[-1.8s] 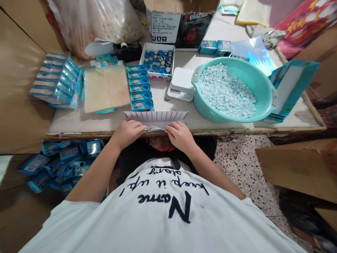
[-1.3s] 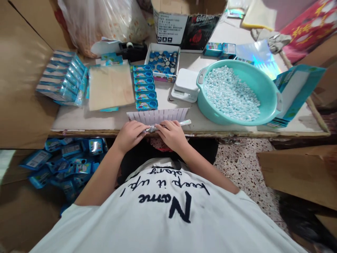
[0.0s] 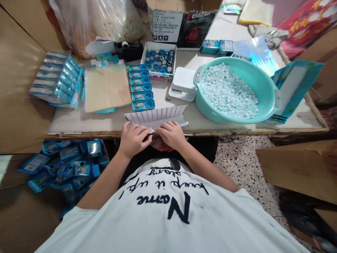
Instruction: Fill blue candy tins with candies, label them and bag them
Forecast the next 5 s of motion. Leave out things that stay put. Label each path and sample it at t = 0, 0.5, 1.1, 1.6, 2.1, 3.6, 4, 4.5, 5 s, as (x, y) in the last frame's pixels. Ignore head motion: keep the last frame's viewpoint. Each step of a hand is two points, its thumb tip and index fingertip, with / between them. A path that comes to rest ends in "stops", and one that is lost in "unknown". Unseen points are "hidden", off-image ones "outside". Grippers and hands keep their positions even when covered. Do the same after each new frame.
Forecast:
holographic sticker sheet: (155, 118) (156, 119) (153, 120) (154, 121) (155, 125) (181, 138) (170, 129) (171, 130) (167, 129)
left hand: (149, 135)/(152, 130) (148, 132)/(149, 131) (142, 131)/(144, 129) (144, 130)/(144, 130) (143, 129)/(142, 131) (165, 123)/(158, 122) (162, 123)/(159, 123) (161, 125)/(160, 120) (162, 125)/(163, 120)
right hand: (158, 132)/(155, 131) (161, 129)/(159, 125) (177, 126)/(171, 126) (175, 128)/(172, 126) (174, 130)/(167, 127) (214, 124)/(211, 123) (186, 120)/(182, 117) (186, 121)/(182, 120) (167, 123)/(163, 120)

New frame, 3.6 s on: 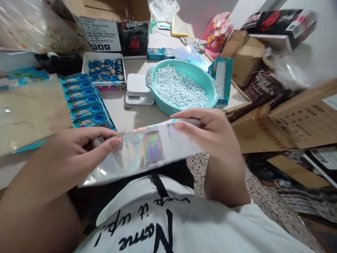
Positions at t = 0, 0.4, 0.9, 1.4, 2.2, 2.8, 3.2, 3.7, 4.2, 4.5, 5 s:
holographic sticker sheet: (145, 150) (137, 141) (139, 142) (134, 143) (132, 143) (132, 144) (134, 145) (137, 146) (138, 142) stops
silver sticker strip: hidden hidden hidden hidden hidden hidden hidden (107, 141) (88, 119) (94, 117) (99, 116)
left hand: (120, 138)/(116, 139) (126, 137)/(124, 138) (126, 140)/(125, 134) (126, 140)/(127, 134) (126, 142)/(129, 136) (126, 142)/(129, 136) (129, 149)/(131, 145) (97, 138)/(89, 139) (76, 120)/(74, 121) (82, 113)/(79, 118) (89, 117)/(83, 113)
right hand: (171, 123)/(168, 122) (152, 126)/(148, 124) (153, 127)/(149, 127) (132, 136)/(127, 133) (131, 136)/(128, 135) (131, 137)/(128, 136) (133, 135)/(128, 135) (133, 125)/(128, 125) (105, 108)/(102, 106) (104, 109)/(102, 106) (112, 110)/(108, 108)

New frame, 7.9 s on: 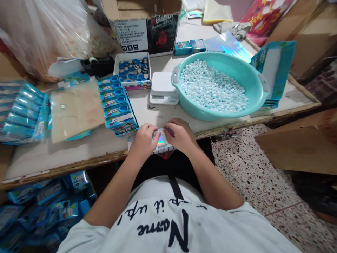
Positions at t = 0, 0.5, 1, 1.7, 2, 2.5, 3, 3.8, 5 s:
silver sticker strip: hidden hidden hidden hidden hidden hidden (131, 130) (115, 99) (121, 109)
left hand: (159, 132)/(159, 131) (159, 133)/(158, 130) (159, 133)/(158, 130) (159, 134)/(159, 131) (159, 135)/(160, 131) (161, 139)/(161, 140) (126, 122)/(119, 122) (113, 97)/(111, 105) (116, 107)/(111, 107)
right hand: (165, 130)/(163, 130) (165, 130)/(162, 129) (166, 130)/(162, 127) (168, 132)/(162, 130) (168, 132)/(162, 129) (168, 130)/(163, 129) (164, 124)/(160, 124) (123, 93)/(126, 94) (127, 103)/(134, 110)

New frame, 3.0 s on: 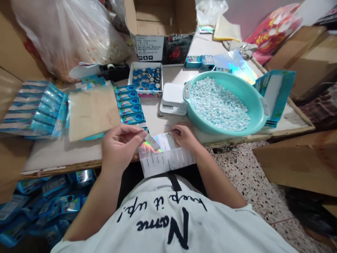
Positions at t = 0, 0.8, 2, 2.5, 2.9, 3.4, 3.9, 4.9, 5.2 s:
holographic sticker sheet: (167, 153) (169, 146) (169, 146) (171, 145) (176, 146) stops
silver sticker strip: (151, 141) (138, 111) (137, 117) stops
left hand: (146, 133)/(140, 132) (135, 109)/(131, 115) (133, 115)/(128, 114) (157, 145)/(163, 147) (173, 140)/(172, 136) (175, 141)/(174, 138) (176, 143)/(174, 133) (174, 138)/(173, 136) (176, 142)/(175, 139)
right hand: (173, 132)/(168, 132) (144, 106)/(145, 106) (142, 112)/(147, 118) (177, 131)/(175, 134) (179, 139)/(177, 133) stops

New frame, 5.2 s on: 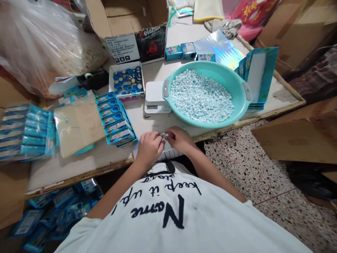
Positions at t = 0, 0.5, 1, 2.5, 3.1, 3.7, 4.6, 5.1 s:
holographic sticker sheet: (165, 145) (163, 147) (153, 149) (153, 149) (161, 146) (158, 147) stops
silver sticker strip: hidden (156, 149) (109, 113) (114, 118) stops
left hand: (163, 142)/(163, 139) (152, 146)/(149, 146) (105, 110)/(101, 110) (131, 146)/(133, 141) (151, 147)/(147, 137) (151, 149)/(148, 140) (150, 150)/(148, 141) (150, 150)/(148, 147)
right hand: (167, 137)/(165, 135) (168, 134)/(164, 133) (113, 110)/(117, 113) (144, 123)/(147, 128) (164, 139)/(164, 136) stops

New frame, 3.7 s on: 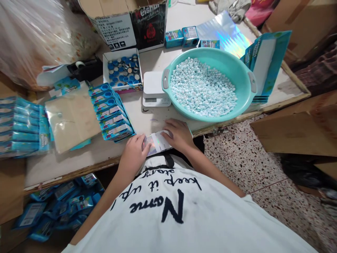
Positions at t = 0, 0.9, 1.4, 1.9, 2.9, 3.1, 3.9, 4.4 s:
silver sticker strip: hidden hidden hidden (143, 153) (102, 97) (107, 98) (111, 104) (107, 104)
left hand: (150, 144)/(147, 135) (149, 145)/(147, 136) (149, 145)/(147, 142) (134, 152)/(128, 152) (92, 93)/(94, 99) (98, 97)/(98, 101) (100, 102)/(86, 100) (145, 147)/(152, 140)
right hand: (163, 133)/(163, 130) (163, 133)/(162, 131) (163, 133)/(162, 130) (161, 130)/(161, 127) (106, 92)/(104, 90) (112, 94)/(111, 91) (117, 102)/(119, 96) (161, 140)/(159, 134)

